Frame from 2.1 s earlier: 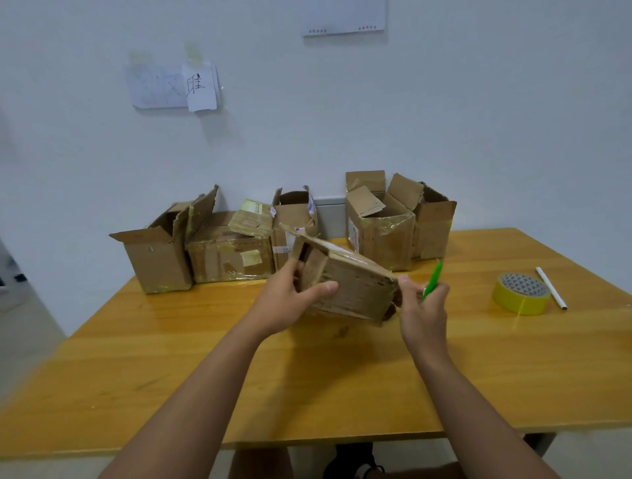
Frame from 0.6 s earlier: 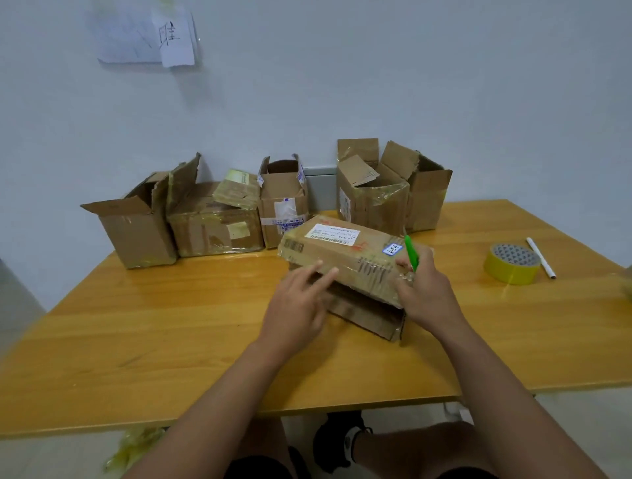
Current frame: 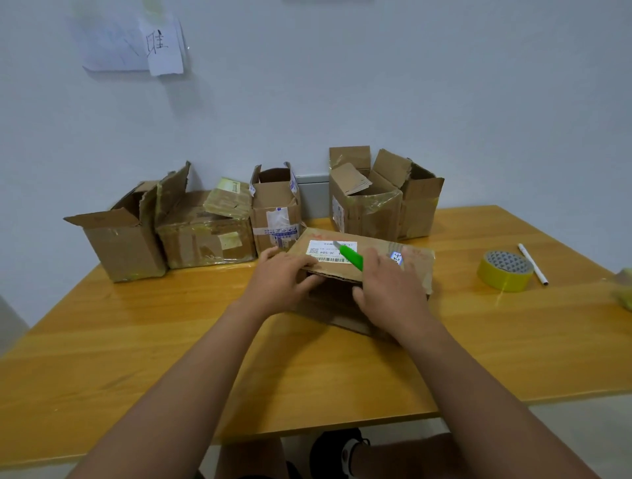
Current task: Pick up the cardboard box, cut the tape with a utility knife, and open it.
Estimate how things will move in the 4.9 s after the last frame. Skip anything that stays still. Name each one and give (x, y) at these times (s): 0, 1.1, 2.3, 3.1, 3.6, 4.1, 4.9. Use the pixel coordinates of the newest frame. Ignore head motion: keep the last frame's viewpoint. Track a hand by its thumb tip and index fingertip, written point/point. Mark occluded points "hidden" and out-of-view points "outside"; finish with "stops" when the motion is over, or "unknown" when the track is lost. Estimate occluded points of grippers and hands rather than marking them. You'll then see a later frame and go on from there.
brown cardboard box with white shipping label and blue sticker: (354, 275) (352, 285) (334, 305) (312, 306) (151, 331) (111, 376) (1, 416)
green utility knife: (351, 256) (361, 234) (347, 286) (360, 272) (214, 281) (178, 287) (70, 307)
left hand: (320, 273)/(317, 260) (285, 293)/(288, 264) (305, 300)/(292, 281) (283, 291)/(259, 275) (128, 316)/(101, 318) (142, 348)/(113, 336) (87, 361)/(57, 346)
right hand: (355, 282)/(363, 249) (349, 254)/(364, 245) (331, 315)/(351, 278) (342, 289)/(370, 275) (199, 307)/(227, 274) (167, 312)/(192, 286) (76, 322)/(91, 304)

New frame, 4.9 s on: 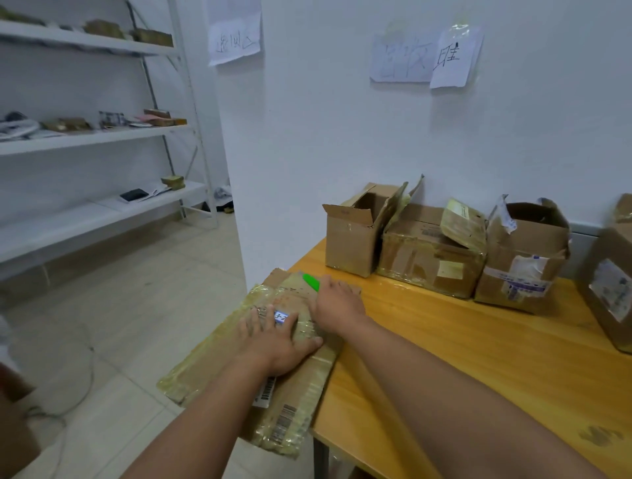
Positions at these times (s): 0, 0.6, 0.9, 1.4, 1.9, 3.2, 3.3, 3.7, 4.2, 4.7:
brown cardboard box with white shipping label and blue sticker: (265, 354) (271, 329) (283, 317) (267, 307) stops
green utility knife: (312, 282) (327, 261) (347, 263) (402, 237) (436, 248) (488, 275) (473, 267) (462, 253) (525, 273) (618, 287)
narrow plain cardboard box with yellow-taped bottom: (355, 233) (364, 223) (363, 224) (363, 227) (383, 235) (395, 245) (394, 245) (391, 244) (443, 258) (519, 271)
wide cardboard box with yellow tape and yellow note: (433, 253) (433, 253) (433, 253) (433, 253) (433, 253) (462, 267) (459, 259) (453, 268) (510, 291) (593, 307)
small cardboard box with white and blue tape: (523, 259) (523, 259) (523, 259) (523, 259) (523, 259) (585, 269) (582, 269) (582, 269) outside outside
large cardboard box with clear tape and side label: (612, 281) (612, 281) (612, 281) (612, 281) (612, 281) outside outside outside outside outside
left hand: (320, 339)/(295, 310) (320, 312)/(296, 287) (328, 303)/(305, 278) (360, 253)/(330, 229) (377, 237)/(369, 228) (400, 251)/(379, 239) (398, 251)/(379, 238) (392, 252)/(377, 239) (446, 266)/(429, 252) (525, 283)/(496, 263)
right hand: (314, 298)/(324, 285) (336, 265)/(339, 248) (365, 275)/(358, 258) (392, 252)/(401, 246) (424, 258)/(434, 255) (492, 287)/(498, 275) (475, 279)/(481, 266) (460, 268)/(474, 258) (527, 290)/(540, 274) (631, 314)/(631, 302)

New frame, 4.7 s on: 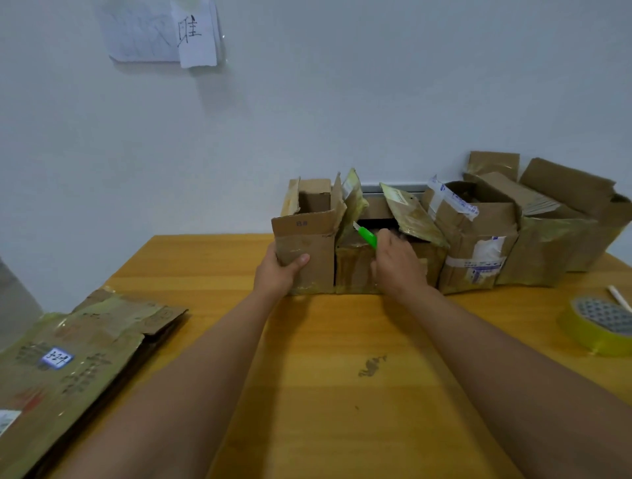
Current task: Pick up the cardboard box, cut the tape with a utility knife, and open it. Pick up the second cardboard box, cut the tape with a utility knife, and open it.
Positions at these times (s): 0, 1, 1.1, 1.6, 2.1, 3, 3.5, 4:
brown cardboard box with white shipping label and blue sticker: (54, 375) (65, 385) (94, 365) (172, 307) (171, 279) (156, 275) stops
green utility knife: (367, 236) (93, 354) (123, 337) (177, 318) (182, 282) (221, 202) (359, 214) (371, 235)
wide cardboard box with yellow tape and yellow note: (375, 252) (395, 249) stops
plain brown cardboard box with raised flaps: (591, 217) hidden hidden hidden hidden hidden (616, 215) (616, 215)
left hand: (308, 254)/(288, 241) (35, 414)/(8, 404) (68, 397)/(33, 384) (163, 352)/(142, 327) (167, 311)/(148, 293) (180, 250)/(145, 213) (308, 250)/(283, 211) (321, 257)/(298, 206)
right hand: (379, 255)/(377, 246) (76, 387)/(108, 345) (113, 363)/(137, 323) (171, 340)/(184, 314) (178, 296)/(184, 275) (209, 227)/(233, 210) (343, 236)/(361, 220) (363, 240)/(373, 231)

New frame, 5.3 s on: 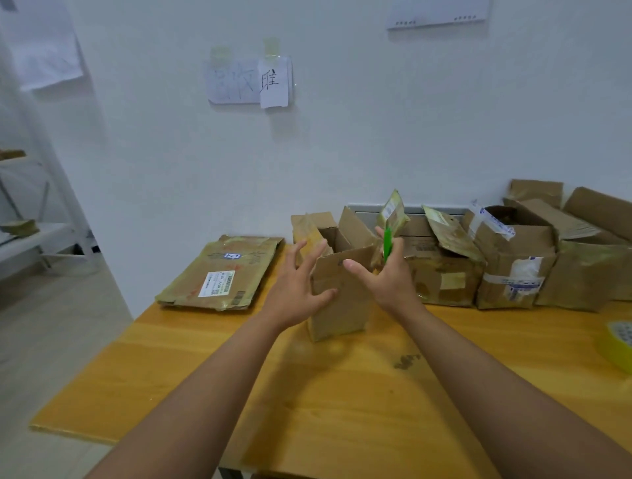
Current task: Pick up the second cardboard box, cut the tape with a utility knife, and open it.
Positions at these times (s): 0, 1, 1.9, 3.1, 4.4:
green utility knife: (387, 243) (388, 248) (389, 237) (405, 247) (379, 255)
narrow plain cardboard box with yellow-taped bottom: (338, 281) (339, 285) (330, 285) (321, 249) (322, 299)
left hand: (340, 290)/(328, 240) (326, 262)/(318, 261) (282, 247)/(280, 250) (245, 224)/(266, 243) (278, 270)/(268, 248)
right hand: (348, 262)/(376, 236) (352, 267)/(383, 261) (360, 265)/(381, 245) (373, 251)/(388, 245) (360, 268)/(380, 266)

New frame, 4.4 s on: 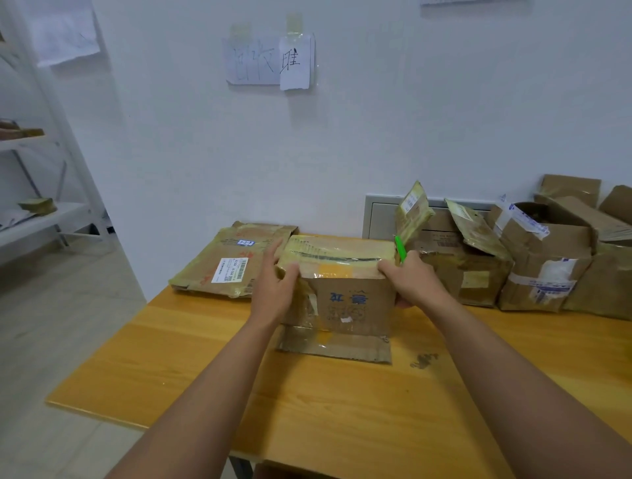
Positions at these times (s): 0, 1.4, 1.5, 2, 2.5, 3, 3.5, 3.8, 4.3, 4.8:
green utility knife: (400, 249) (341, 238) (339, 230) (328, 226) (323, 231) (325, 235) (328, 241) (336, 244) (344, 248) (356, 252)
narrow plain cardboard box with yellow-taped bottom: (338, 291) (351, 308) (350, 307) stops
left hand: (295, 260)/(285, 237) (329, 271)/(328, 269) (328, 270)/(328, 270) (329, 273)/(324, 265) (329, 273)/(323, 267) (326, 272)/(322, 270) (327, 271)/(322, 270) (327, 271)/(322, 272) (327, 273)/(323, 273) (328, 273)/(329, 270)
right hand: (380, 261)/(401, 260) (348, 242)/(337, 229) (348, 227)/(333, 221) (323, 218)/(324, 235) (317, 229)/(313, 231) (320, 232)/(319, 241) (322, 236)/(321, 244) (327, 239)/(328, 248) (336, 245)/(337, 254) (349, 248)/(349, 257)

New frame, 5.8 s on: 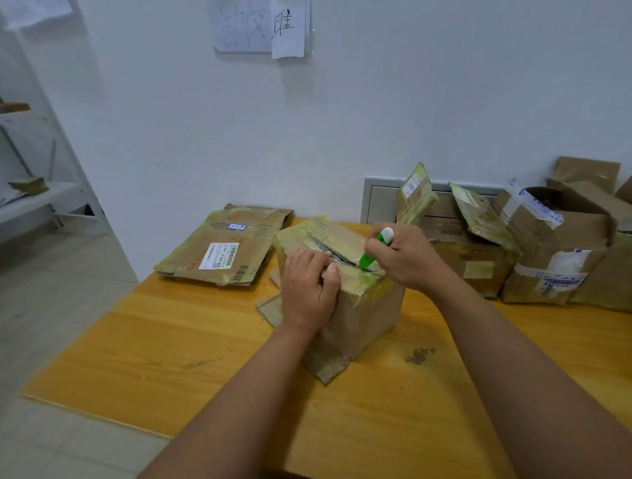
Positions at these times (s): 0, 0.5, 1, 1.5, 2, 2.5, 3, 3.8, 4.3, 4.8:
green utility knife: (374, 249) (397, 250) (394, 254) (394, 235) (394, 249) (397, 212) (379, 214) (378, 216) (373, 216) (372, 216)
narrow plain cardboard box with yellow-taped bottom: (348, 296) (348, 294) (348, 294) (349, 286) (340, 254) (347, 258) (351, 256) stops
left hand: (327, 261)/(330, 268) (328, 262)/(330, 270) (328, 262)/(331, 269) (331, 261)/(334, 259) (332, 246)/(292, 204) (331, 302)/(296, 253) (346, 258)/(329, 218) (344, 255)/(326, 226) (342, 256)/(325, 229) (345, 254)/(324, 230)
right hand: (367, 243)/(369, 256) (388, 243)/(387, 257) (384, 248)/(385, 263) (380, 231)/(372, 212) (379, 252)/(384, 224) (387, 212)/(395, 178) (370, 214)/(372, 189) (372, 216)/(372, 192) (366, 217)/(367, 193) (366, 218)/(365, 195)

